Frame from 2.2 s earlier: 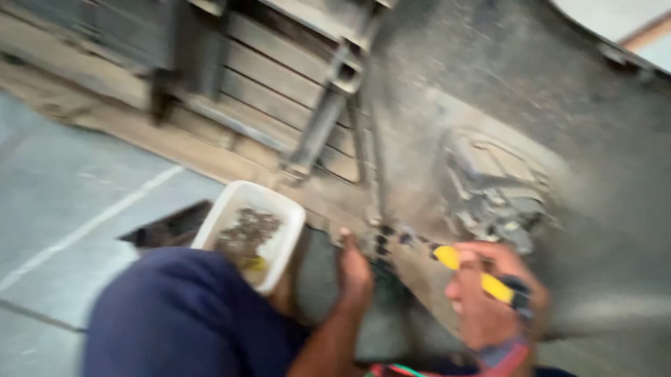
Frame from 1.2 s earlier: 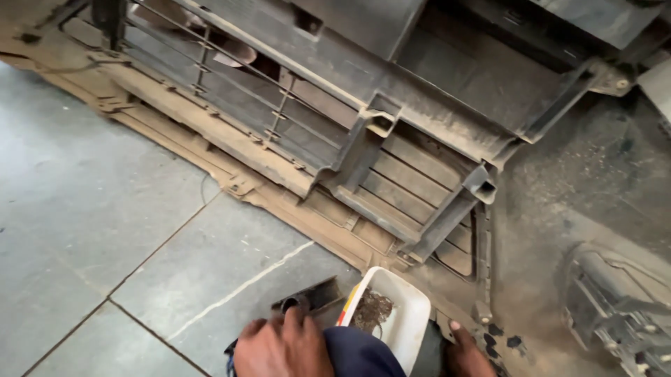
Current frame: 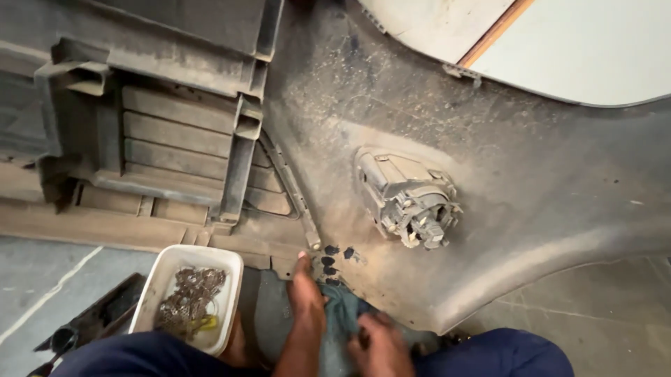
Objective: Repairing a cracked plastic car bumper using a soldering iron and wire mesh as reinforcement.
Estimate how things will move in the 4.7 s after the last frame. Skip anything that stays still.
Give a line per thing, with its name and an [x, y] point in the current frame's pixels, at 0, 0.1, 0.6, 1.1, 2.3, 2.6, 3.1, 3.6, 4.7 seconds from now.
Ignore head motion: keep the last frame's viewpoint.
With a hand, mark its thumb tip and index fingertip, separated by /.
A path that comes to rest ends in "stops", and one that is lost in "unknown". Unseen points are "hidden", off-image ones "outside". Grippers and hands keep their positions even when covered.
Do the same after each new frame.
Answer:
teal cloth rag: [342, 309] [348, 306] [339, 289] [327, 289] hidden hidden [333, 288] [332, 292] [321, 292]
right hand: [356, 336]/[363, 325] [364, 332]/[368, 317] [336, 259]/[337, 253] [332, 267]/[327, 260] [328, 272]/[326, 251] [328, 274]/[323, 260] [339, 267]/[353, 241] [335, 264]/[348, 245] [329, 270]/[335, 254]

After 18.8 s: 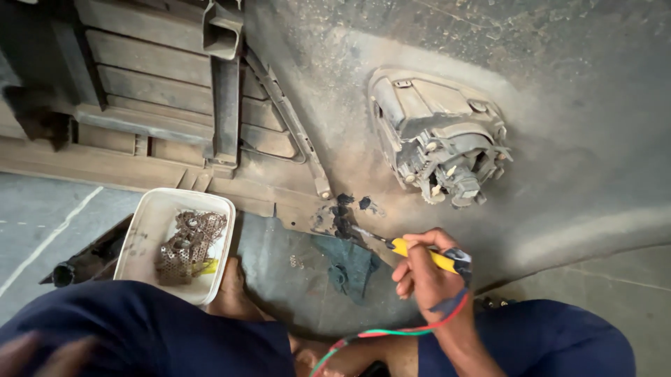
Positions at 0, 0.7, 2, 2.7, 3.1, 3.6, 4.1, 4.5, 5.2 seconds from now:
yellow-handled soldering iron: [415, 251] [417, 256] [402, 250] [396, 257] [402, 258] [421, 253] [424, 255] [467, 255] [485, 256]
teal cloth rag: [349, 265] [349, 265] [349, 265] [349, 265] [354, 271] [352, 270] [359, 269] [375, 277] [380, 271]
left hand: [116, 328]/[113, 316] [364, 292]/[336, 280] [334, 276]/[328, 280] [336, 265]/[318, 262] [325, 252]/[313, 250] [324, 261]/[306, 251] [337, 245]/[325, 229] [358, 274]/[372, 214] [370, 255]/[386, 242]
right hand: [412, 245]/[403, 246] [414, 249]/[403, 250] [392, 246]/[387, 250] [385, 257]/[391, 253] [388, 256]/[390, 257] [415, 246]/[408, 249] [415, 248]/[411, 252] [462, 249]/[453, 248] [484, 251]/[475, 247]

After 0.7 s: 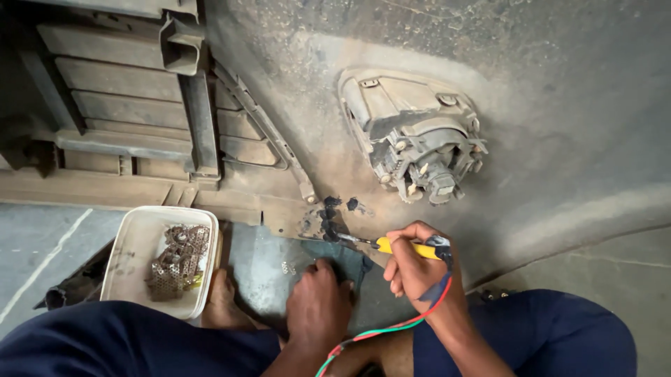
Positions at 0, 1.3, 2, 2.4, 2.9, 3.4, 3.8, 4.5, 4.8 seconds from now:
yellow-handled soldering iron: [401, 247] [381, 242] [372, 249] [380, 250] [403, 243] [403, 245] [446, 242] [465, 242] [462, 246]
teal cloth rag: [345, 263] [345, 263] [345, 263] [344, 266] [342, 266] [348, 264] [364, 271] [370, 264] [363, 269]
left hand: [353, 286]/[325, 276] [323, 273]/[318, 277] [322, 262]/[306, 260] [310, 250]/[300, 248] [310, 259]/[292, 250] [320, 242]/[308, 227] [344, 269]/[352, 208] [356, 249]/[372, 235] [351, 255]/[368, 231]
right hand: [397, 240]/[387, 242] [370, 239]/[367, 244] [360, 250]/[367, 247] [367, 250]/[369, 250] [396, 237]/[390, 241] [393, 239]/[391, 243] [440, 237]/[432, 237] [463, 237]/[454, 234] [459, 240]/[450, 237]

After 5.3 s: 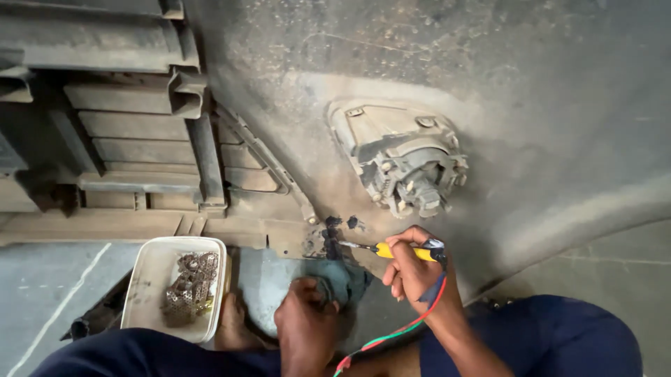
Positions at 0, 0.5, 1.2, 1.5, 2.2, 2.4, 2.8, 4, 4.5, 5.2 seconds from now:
yellow-handled soldering iron: [398, 251] [393, 249] [381, 247] [380, 248] [386, 255] [379, 257] [368, 263] [367, 257] [378, 247] [371, 258]
right hand: [397, 243]/[386, 247] [393, 240]/[382, 245] [377, 238]/[370, 244] [370, 238]/[369, 247] [382, 249]/[374, 248] [373, 253]/[366, 254] [360, 259]/[357, 258] [356, 254]/[356, 255] [369, 244]/[364, 246] [366, 252]/[360, 252]

